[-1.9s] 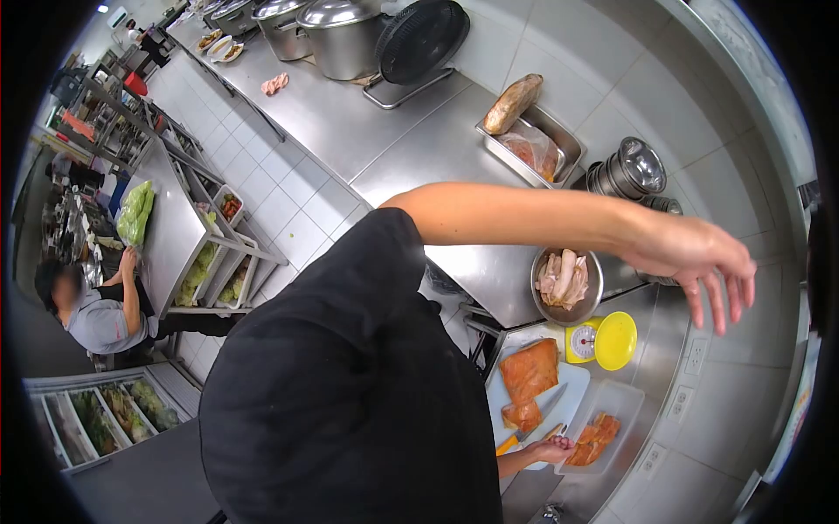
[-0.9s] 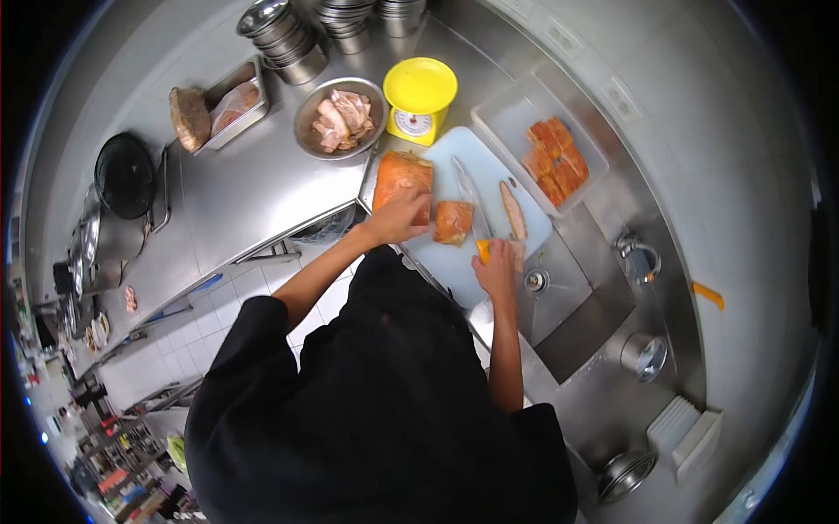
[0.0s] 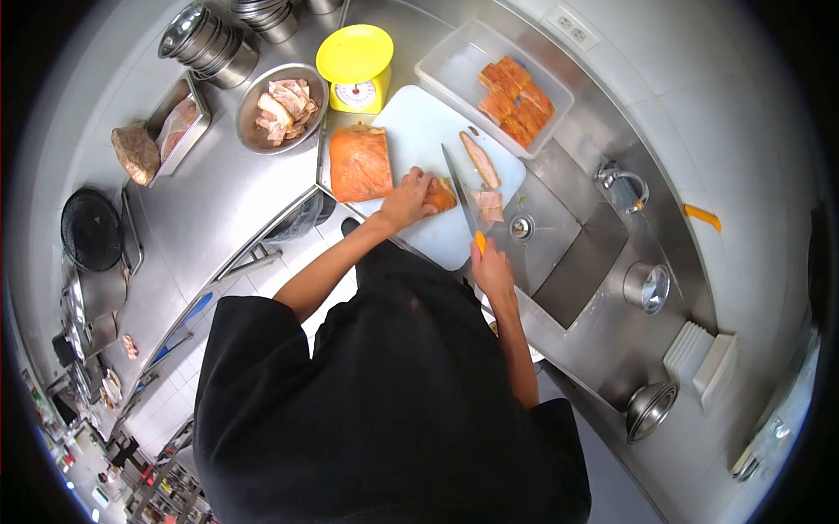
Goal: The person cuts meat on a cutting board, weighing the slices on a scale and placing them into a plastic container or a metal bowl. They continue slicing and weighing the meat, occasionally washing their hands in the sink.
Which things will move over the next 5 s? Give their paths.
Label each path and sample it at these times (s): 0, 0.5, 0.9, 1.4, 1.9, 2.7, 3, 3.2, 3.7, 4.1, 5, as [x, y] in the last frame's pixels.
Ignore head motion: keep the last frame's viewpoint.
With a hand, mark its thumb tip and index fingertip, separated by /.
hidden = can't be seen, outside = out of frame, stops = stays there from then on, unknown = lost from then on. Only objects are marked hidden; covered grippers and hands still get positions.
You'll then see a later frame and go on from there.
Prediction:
kitchen knife with orange handle: [468, 210] [462, 210] [448, 183] [465, 187] [477, 200] [456, 214] [454, 213] [453, 211] [468, 207] [468, 205] [462, 195]
small block of pork belly: [437, 194] [436, 186] [438, 182] [432, 196] [436, 179] [354, 46] [356, 47] [356, 48] [388, 60] [423, 146] [432, 175]
left hand: [434, 210]/[431, 170] [445, 177]/[441, 171] [440, 172]/[438, 170] [432, 202]/[421, 189] [442, 185]/[443, 171] [371, 52]/[338, 36] [370, 54]/[340, 34] [370, 55]/[338, 33] [394, 48]/[401, 57] [430, 147]/[436, 131] [437, 169]/[432, 159]
right hand: [474, 245]/[487, 249] [465, 246]/[480, 251] [451, 223]/[465, 227] [469, 222]/[484, 224] [482, 232]/[493, 232] [464, 249]/[476, 247] [462, 247]/[475, 247] [462, 247]/[473, 246] [471, 243]/[481, 245] [471, 238]/[483, 237] [466, 231]/[483, 233]

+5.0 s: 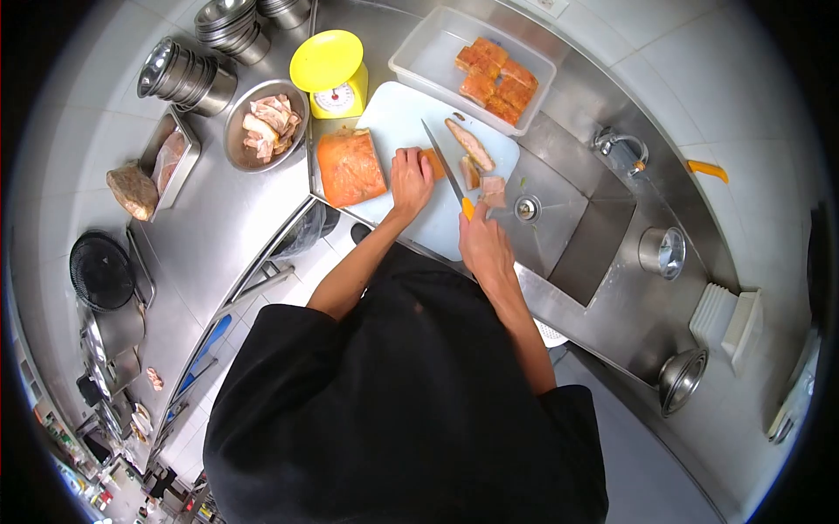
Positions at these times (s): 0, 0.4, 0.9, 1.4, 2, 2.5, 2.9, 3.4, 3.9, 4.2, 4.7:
kitchen knife with orange handle: [454, 181] [446, 173] [434, 159] [443, 159] [484, 176] [480, 164] [473, 159] [460, 162] [429, 166] [459, 184] [459, 184]
small block of pork belly: [422, 166] [421, 165] [419, 165] [418, 167] [421, 165] [456, 22] [457, 43] stops
left hand: [425, 159]/[419, 151] [425, 157]/[421, 153] [425, 156]/[422, 154] [427, 166]/[417, 157] [423, 170]/[428, 151] [457, 38]/[458, 14] [449, 49]/[456, 31] [449, 50]/[449, 41] [418, 82]/[423, 70] [381, 97]/[386, 84] unknown
right hand: [462, 217]/[480, 217] [458, 204]/[473, 204] [449, 199]/[465, 197] [447, 199]/[463, 197] [480, 213]/[489, 217] [473, 213]/[484, 213] [467, 212]/[478, 211] [458, 209]/[471, 205] [434, 213]/[446, 195] [471, 195]/[476, 186] unknown

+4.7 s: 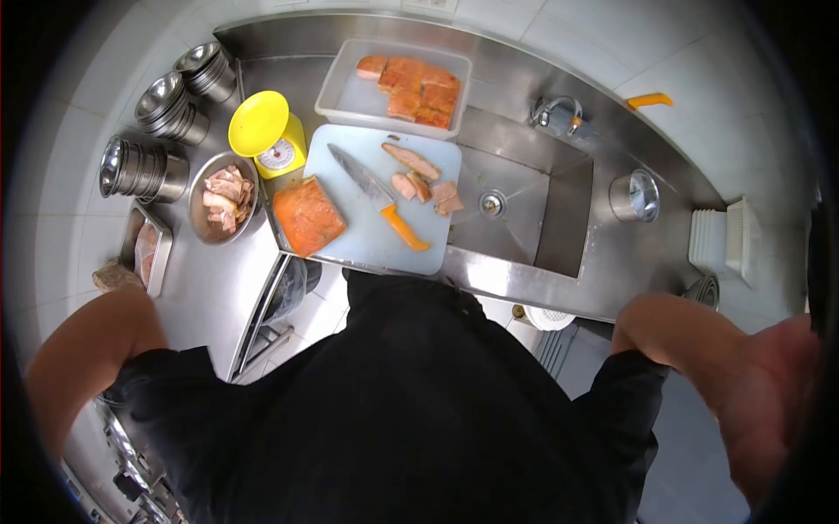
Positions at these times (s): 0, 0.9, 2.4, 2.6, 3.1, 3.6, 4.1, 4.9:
kitchen knife with orange handle: [380, 199] [380, 199] [390, 204] [391, 204] [388, 204] [357, 196] [349, 207] [451, 261]
large slab of pork belly: [308, 216] [308, 216] [328, 212] [327, 200] [330, 199] [353, 208] [350, 207] [331, 209]

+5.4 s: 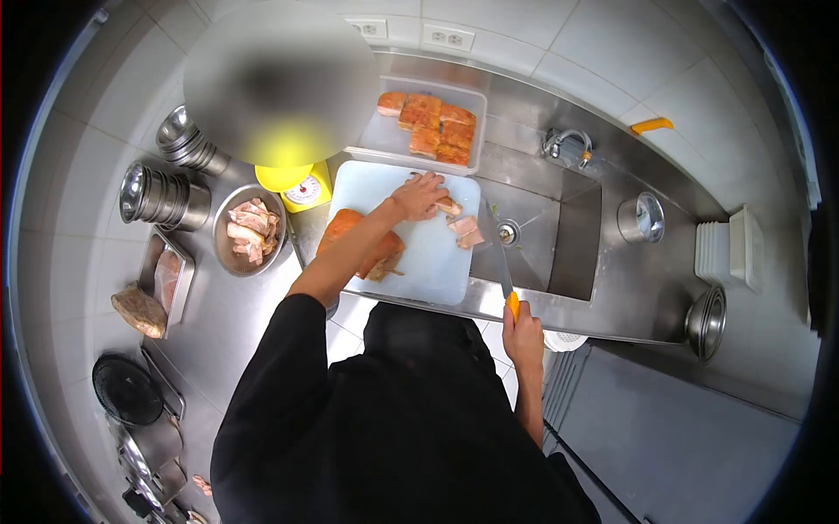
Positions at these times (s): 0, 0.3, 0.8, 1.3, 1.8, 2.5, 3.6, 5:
kitchen knife with orange handle: [506, 272] [518, 264] [514, 268] [512, 254] [530, 268] [491, 254] [446, 242] [416, 235]
large slab of pork belly: [361, 244] [361, 244] [361, 244] [361, 244] [361, 244] [361, 244] [361, 244] [381, 234]
long strip of pork: [438, 196] [441, 199] [375, 173] [240, 234] [240, 234] hidden hidden hidden
flat pink pork trimming: [465, 232] [465, 232] [465, 232] [465, 232] [467, 219] [257, 224] hidden hidden
short pork offcut: [430, 203] [436, 206] [380, 192] hidden hidden hidden hidden hidden
thin pork offcut: [422, 207] [428, 210] [384, 204] hidden hidden hidden hidden hidden
left hand: [432, 211]/[442, 192] [439, 215]/[446, 196] [381, 187]/[372, 165] [319, 197]/[304, 184] [469, 237]/[473, 216] [316, 202]/[308, 189] [348, 256]/[309, 222] [374, 213]/[360, 202]
right hand: [507, 309]/[519, 311] [521, 298]/[531, 300] [520, 298]/[525, 295] [518, 286]/[527, 281] [535, 302]/[540, 298] [505, 285]/[515, 282] [467, 270]/[478, 264] [435, 258]/[451, 256]

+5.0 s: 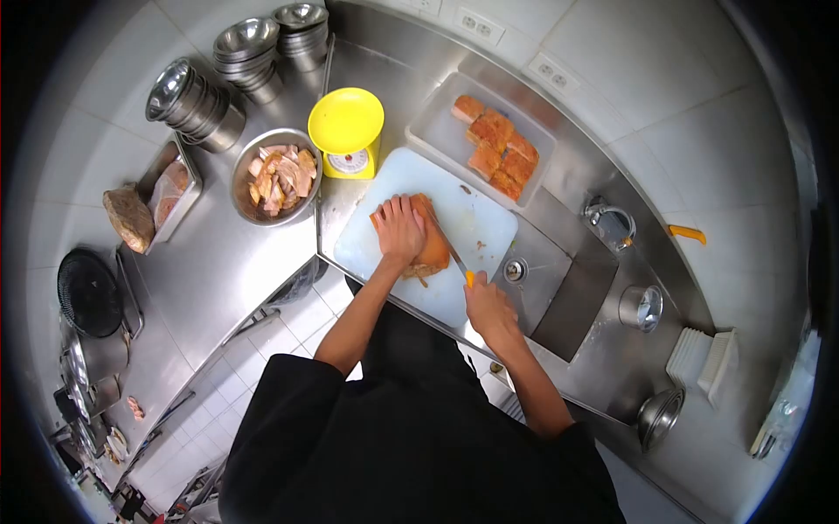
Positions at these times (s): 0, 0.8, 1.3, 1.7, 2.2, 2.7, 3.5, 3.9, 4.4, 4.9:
kitchen knife with orange handle: [455, 255] [450, 242] [452, 242] [438, 228] [428, 215] [454, 256] [462, 213] [450, 247] [444, 247] [479, 233]
left hand: [416, 214]/[407, 198] [411, 207]/[401, 195] [403, 202]/[391, 194] [402, 202]/[392, 194] [399, 201]/[391, 192] [404, 208]/[397, 202] [407, 277]/[423, 228] [415, 220]/[400, 193] [414, 215]/[399, 197] [419, 267]/[418, 215]
right hand: [465, 285]/[479, 288] [464, 278]/[479, 274] [470, 277]/[483, 272] [454, 264]/[466, 259] [447, 250]/[458, 247] [469, 288]/[482, 285] [480, 247]/[490, 244] [466, 282]/[477, 284] [453, 274]/[467, 273] [492, 268]/[504, 265]

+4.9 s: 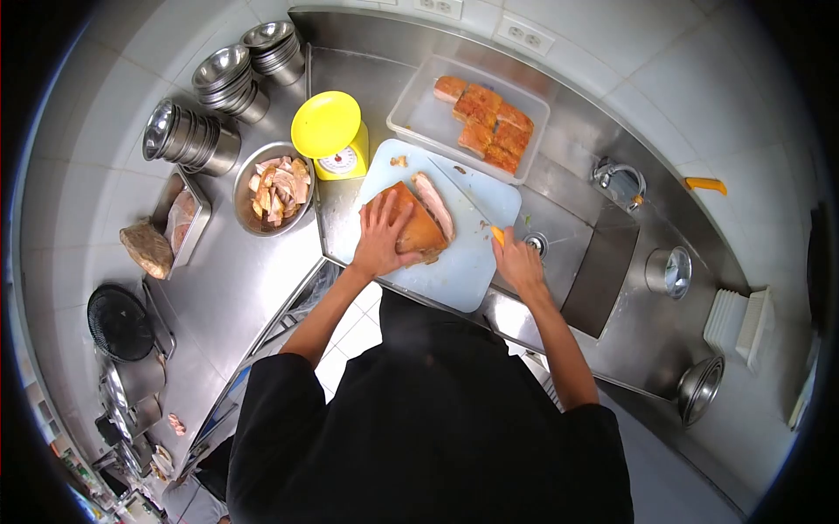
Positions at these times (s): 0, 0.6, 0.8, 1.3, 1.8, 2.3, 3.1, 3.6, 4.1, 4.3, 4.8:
kitchen knife with orange handle: [477, 212] [455, 181] stops
large slab of pork belly: [406, 224] [404, 223] [404, 224] [381, 218] [381, 215] [382, 216] [400, 196] [417, 197] [414, 193] [412, 199] [415, 246]
long pale slice of pork: [434, 204] [431, 196] [427, 197] [419, 190] stops
small pork bone scrap: hidden hidden hidden hidden hidden hidden hidden hidden [414, 239] [459, 231] [487, 243]
left hand: [417, 255]/[407, 203] [393, 241]/[413, 220] [389, 242]/[410, 220] [375, 224]/[359, 210] [377, 220]/[360, 209] [380, 221]/[359, 215] [410, 215]/[382, 203] [421, 219]/[399, 199] [415, 209]/[390, 191] [414, 217]/[394, 197] [412, 267]/[421, 246]
right hand: [493, 246]/[507, 241] [443, 218]/[452, 212] [429, 213]/[438, 225] [413, 206]/[419, 216] [403, 219]/[411, 205] [408, 218]/[413, 206] [421, 211]/[427, 209] [444, 208]/[442, 224] [420, 244]/[417, 240] [464, 239]/[460, 229] [488, 244]/[482, 240]

